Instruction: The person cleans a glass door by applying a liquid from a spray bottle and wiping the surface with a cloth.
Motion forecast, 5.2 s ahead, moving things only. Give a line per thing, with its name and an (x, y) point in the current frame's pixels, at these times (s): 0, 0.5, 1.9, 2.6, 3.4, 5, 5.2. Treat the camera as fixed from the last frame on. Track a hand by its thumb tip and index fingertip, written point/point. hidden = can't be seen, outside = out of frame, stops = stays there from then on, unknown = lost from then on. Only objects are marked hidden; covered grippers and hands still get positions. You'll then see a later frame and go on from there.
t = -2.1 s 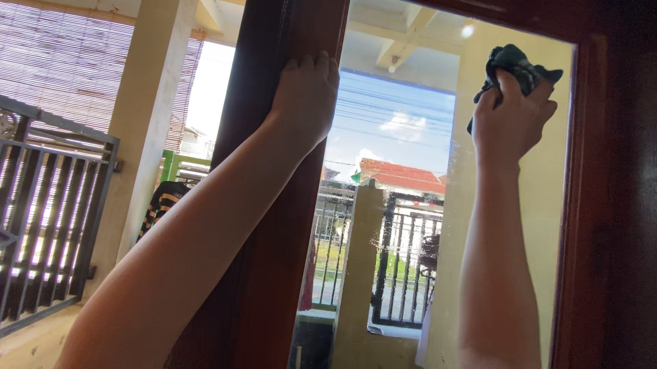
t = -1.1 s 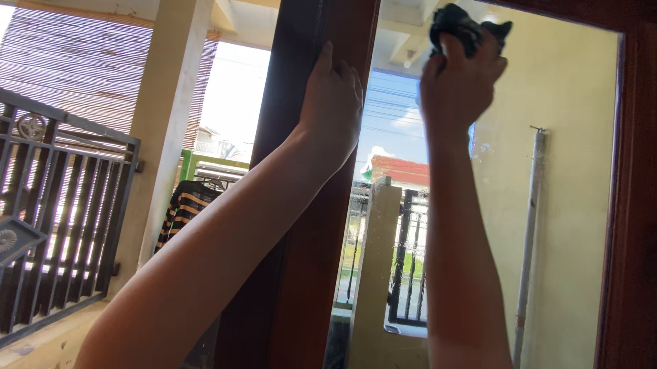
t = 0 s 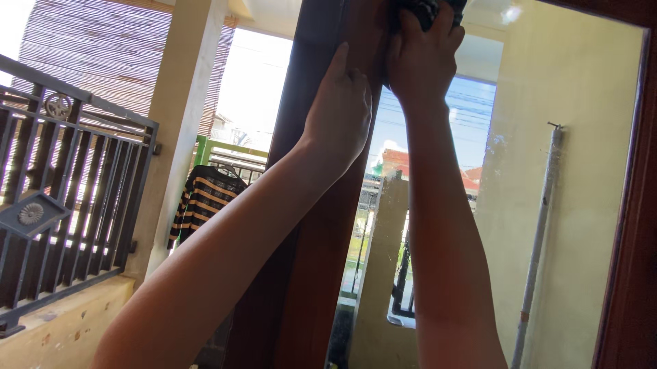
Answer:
dark green patterned cloth: (427, 10) (417, 61) (419, 62) (476, 73) (532, 87) (639, 153) (642, 116)
left hand: (359, 112)/(351, 82) (359, 108)/(354, 90) (364, 109)/(367, 78) (377, 110)/(369, 82) (378, 128)/(368, 90) (381, 142)/(370, 112) (395, 150)/(382, 104)
right hand: (399, 38)/(404, 11) (396, 96)/(399, 72) (395, 95)/(400, 71) (452, 108)/(457, 81) (507, 120)/(511, 95) (607, 174)/(613, 152) (610, 140)/(615, 117)

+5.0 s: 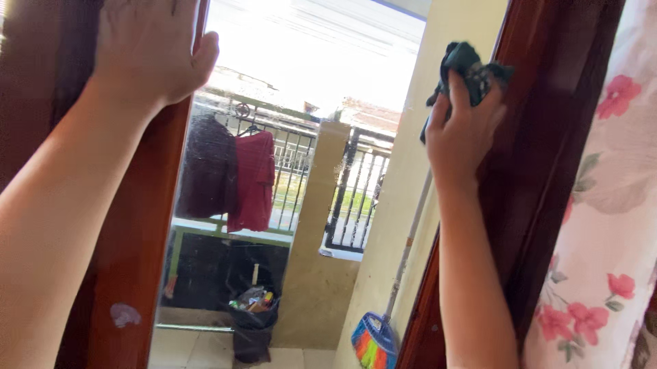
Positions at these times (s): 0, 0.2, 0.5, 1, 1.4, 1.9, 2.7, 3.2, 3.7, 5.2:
dark green patterned cloth: (470, 78) (479, 39) (467, 77) (386, 55) (454, 78) (436, 74) (400, 51) (383, 45) (320, 16) (187, 50)
left hand: (202, 40)/outside (210, 49)/outside (204, 57)/outside (201, 63)/(177, 1) (202, 62)/outside (198, 65)/(176, 4) (179, 71)/(172, 4) (177, 69)/(171, 10) (175, 70)/(164, 16) (137, 109)/(132, 45)
right hand: (444, 100)/(451, 77) (452, 65)/(459, 38) (443, 103)/(446, 80) (367, 90)/(366, 63) (424, 102)/(431, 80) (407, 98)/(410, 75) (373, 84)/(374, 56) (361, 82)/(359, 53) (303, 56)/(298, 23) (174, 99)/(163, 57)

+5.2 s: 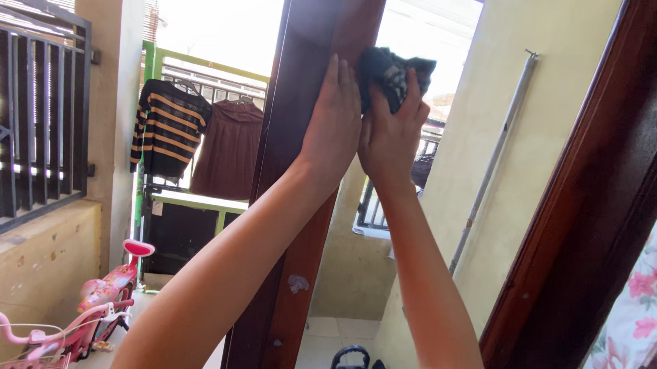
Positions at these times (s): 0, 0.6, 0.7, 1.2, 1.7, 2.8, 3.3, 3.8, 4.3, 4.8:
dark green patterned cloth: (393, 78) (396, 67) (399, 66) (416, 68) (478, 93) (422, 78) (505, 91) (554, 114) (540, 105) (521, 105)
left hand: (349, 126)/(355, 76) (345, 142)/(355, 97) (346, 141)/(355, 95) (347, 137)/(358, 92) (344, 141)/(358, 95) (362, 133)/(362, 86) (361, 124)/(364, 87) (364, 123)/(366, 93) (358, 128)/(362, 94) (357, 128)/(362, 96)
right hand: (372, 116)/(372, 84) (375, 106)/(375, 74) (383, 107)/(381, 76) (388, 102)/(390, 74) (450, 119)/(454, 92) (400, 114)/(401, 86) (466, 124)/(478, 95) (524, 140)/(533, 113) (504, 139)/(513, 112) (494, 134)/(499, 112)

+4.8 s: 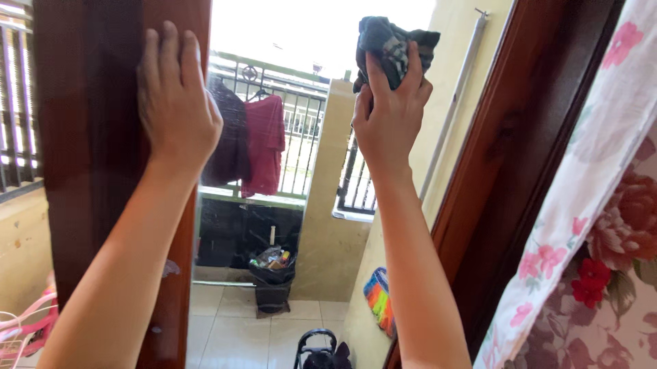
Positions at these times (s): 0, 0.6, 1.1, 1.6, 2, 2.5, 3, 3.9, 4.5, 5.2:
dark green patterned cloth: (392, 51) (480, 69) (463, 97) (456, 115) (422, 105) (381, 96) (423, 108) (311, 79) (276, 72) (252, 62)
left hand: (196, 84)/(184, 41) (196, 82)/(186, 45) (194, 85)/(186, 46) (194, 92)/(187, 52) (194, 93)/(189, 54) (192, 95)/(187, 55) (189, 96)/(184, 56) (184, 96)/(173, 51) (182, 104)/(169, 50) (134, 110)/(146, 55)
right hand: (370, 90)/(368, 61) (449, 99)/(457, 69) (437, 124)/(444, 101) (428, 141)/(433, 119) (398, 138)/(398, 113) (359, 132)/(358, 106) (395, 136)/(397, 116) (295, 119)/(287, 93) (263, 116)/(252, 81) (244, 109)/(232, 75)

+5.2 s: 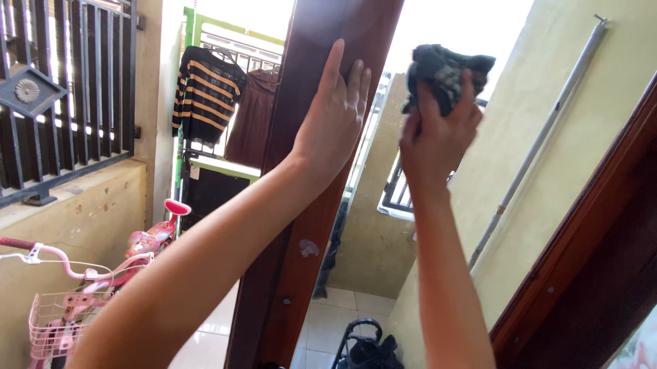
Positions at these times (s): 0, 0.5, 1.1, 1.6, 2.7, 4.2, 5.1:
dark green patterned cloth: (447, 76) (467, 75) (394, 109) (399, 96) (467, 139) (547, 158) (546, 155)
left hand: (341, 113)/(368, 67) (345, 121)/(364, 71) (341, 165)/(349, 117) (339, 163)/(349, 117) (341, 169)/(349, 122) (377, 169)/(362, 125) (372, 174)/(363, 128)
right hand: (421, 117)/(423, 86) (431, 109)/(440, 77) (374, 145)/(372, 114) (375, 135)/(374, 106) (435, 169)/(443, 138) (510, 183)/(516, 158) (509, 182)/(520, 158)

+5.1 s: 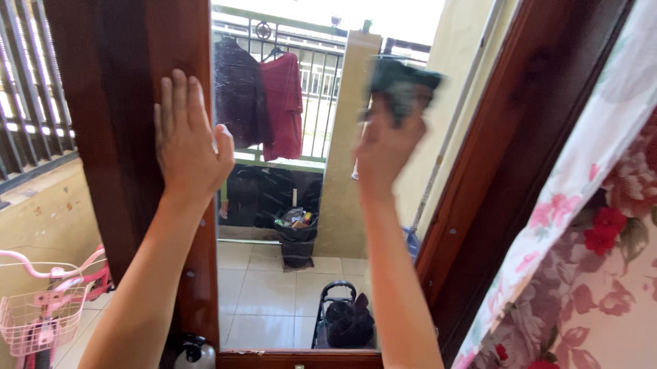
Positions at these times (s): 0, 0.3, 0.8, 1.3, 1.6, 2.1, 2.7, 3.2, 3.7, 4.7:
dark green patterned cloth: (402, 88) (401, 92) (464, 107) (464, 100) (450, 140) (390, 135) (376, 124) (412, 134) (395, 131) (347, 120)
left hand: (217, 130)/(190, 80) (218, 129)/(192, 82) (211, 143)/(193, 96) (208, 145)/(193, 102) (211, 147)/(192, 105) (209, 148)/(191, 105) (206, 148)/(187, 104) (199, 149)/(182, 104) (195, 151)/(178, 107) (170, 154)/(169, 115)
right hand: (374, 122)/(377, 94) (376, 132)/(375, 107) (437, 137)/(437, 110) (439, 136)/(437, 108) (423, 169)/(421, 145) (369, 171)/(365, 152) (351, 158)/(349, 135) (387, 157)/(386, 136) (375, 158)/(371, 131) (330, 145)/(326, 119)

